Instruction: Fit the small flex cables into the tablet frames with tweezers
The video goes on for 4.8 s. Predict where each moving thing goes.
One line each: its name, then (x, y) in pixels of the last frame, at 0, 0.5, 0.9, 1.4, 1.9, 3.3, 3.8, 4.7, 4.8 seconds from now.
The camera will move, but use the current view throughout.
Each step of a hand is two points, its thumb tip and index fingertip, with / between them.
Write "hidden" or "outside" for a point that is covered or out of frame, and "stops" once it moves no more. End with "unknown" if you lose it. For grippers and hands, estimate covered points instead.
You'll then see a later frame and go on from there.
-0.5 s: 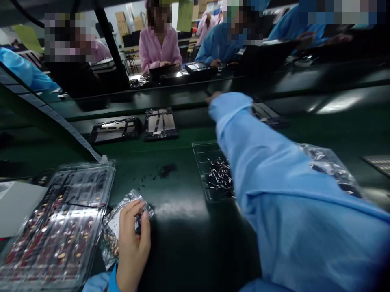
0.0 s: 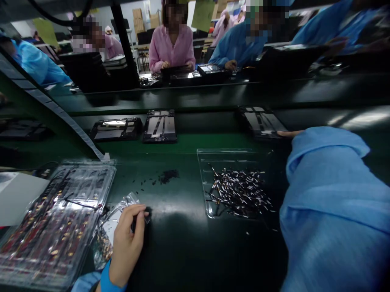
black tablet frame with silver panel: (257, 126) (238, 124) (195, 212) outside (200, 280) (201, 288) (203, 289) (198, 282) (198, 282)
black tweezers: hidden hidden (254, 250) outside outside outside outside outside outside
left hand: (141, 214)/(146, 210) (155, 219)/(154, 207) (161, 234)/(158, 223) (159, 245)/(154, 230) (174, 240)/(167, 216) (179, 241)/(176, 224) (181, 239)/(174, 223) (176, 237)/(171, 223) (176, 237)/(172, 223)

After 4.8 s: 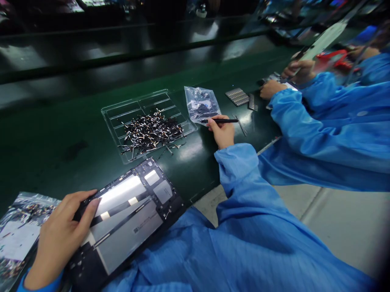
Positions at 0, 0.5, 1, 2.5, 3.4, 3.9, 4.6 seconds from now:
black tablet frame with silver panel: (123, 219) (125, 220) (125, 231) (120, 230) (123, 231) stops
black tweezers: (222, 121) (227, 122) (124, 173) (130, 174) (130, 164) (133, 163) (108, 180)
left hand: (96, 203)/(95, 195) (96, 205)/(96, 196) (118, 210)/(115, 195) (57, 234)/(57, 226) (31, 233)/(38, 217) outside (39, 227)/(60, 219)
right hand: (208, 119)/(212, 120) (210, 118)/(215, 120) (106, 192)/(118, 183) (113, 187)/(118, 184) (110, 180)/(121, 177) (113, 178)/(122, 176) (84, 196)/(84, 195)

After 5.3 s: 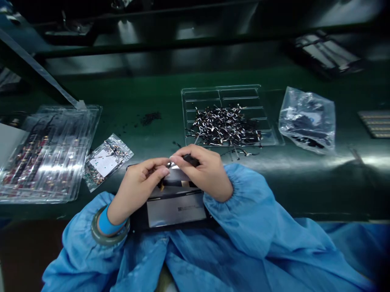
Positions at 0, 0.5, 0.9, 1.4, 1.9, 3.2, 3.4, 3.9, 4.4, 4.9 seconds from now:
black tweezers: (190, 161) (170, 181) (188, 171) (189, 171) (183, 181) (182, 183) (182, 182) (189, 185) (210, 185) (231, 185)
thin flex cable: (173, 158) (160, 151) (167, 142) (173, 155) (165, 162) hidden hidden hidden hidden hidden
left hand: (168, 168)/(170, 162) (166, 165)/(172, 167) (165, 158)/(167, 160) (167, 162)/(167, 157) (156, 162)/(158, 165) (94, 183)/(95, 167) (158, 177)/(159, 172) (161, 173)/(175, 167) stops
right hand: (174, 159)/(175, 161) (172, 164)/(166, 163) (188, 158)/(184, 163) (176, 156)/(173, 160) (171, 167)/(169, 173) (185, 168)/(178, 166) (183, 169)/(179, 165) (194, 172)/(186, 168) (197, 171)/(190, 165) (202, 173)/(194, 167)

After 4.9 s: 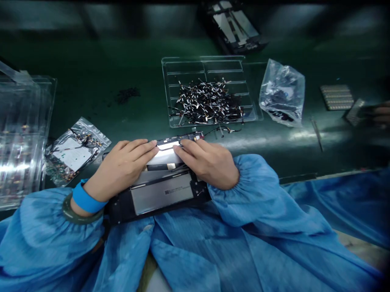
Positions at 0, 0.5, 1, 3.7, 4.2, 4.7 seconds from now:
black tablet frame with silver panel: (160, 180) (150, 153) (89, 141) hidden hidden hidden
black foam pad: hidden (184, 194) (178, 176) hidden hidden hidden
black tweezers: (216, 163) (237, 160) (227, 171) outside (96, 108) (121, 112)
black tablet frame with silver panel: (233, 26) (233, 26) (233, 26) (86, 15) outside outside
left hand: (144, 161)/(159, 153) (125, 121)/(118, 129) (144, 148)/(145, 170) (87, 156)/(96, 148) (113, 147)/(119, 143) (139, 161)/(139, 151)
right hand: (187, 154)/(178, 150) (219, 156)/(209, 158) (207, 177)/(196, 155) (122, 6)/(119, 26) (96, 114)/(100, 111) (120, 124)/(127, 125)

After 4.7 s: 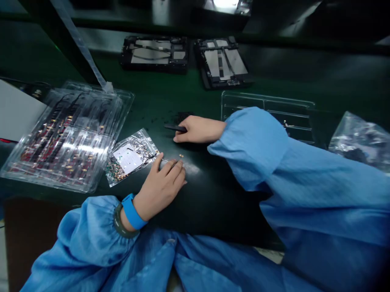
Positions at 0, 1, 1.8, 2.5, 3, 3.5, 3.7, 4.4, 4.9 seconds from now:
black tweezers: (177, 128) (183, 165) (190, 177) (197, 129) (198, 135) (201, 139) (195, 139) (191, 172) (197, 181)
thin flex cable: (174, 161) (165, 165) (173, 159) (180, 154) stops
thin flex cable: hidden hidden hidden (157, 168) (171, 164) (172, 165) stops
left hand: (184, 180)/(185, 169) (186, 184)/(185, 170) (179, 182)/(179, 168) (157, 185)/(159, 172) (189, 192)/(186, 171) (190, 195)/(190, 177) stops
right hand: (173, 139)/(178, 141) (182, 157)/(181, 156) (191, 166)/(181, 157) (198, 127)/(194, 121) (194, 136)/(194, 136) (198, 140)/(195, 138) (197, 141)/(195, 140) (187, 165)/(189, 167) (194, 170)/(187, 163)

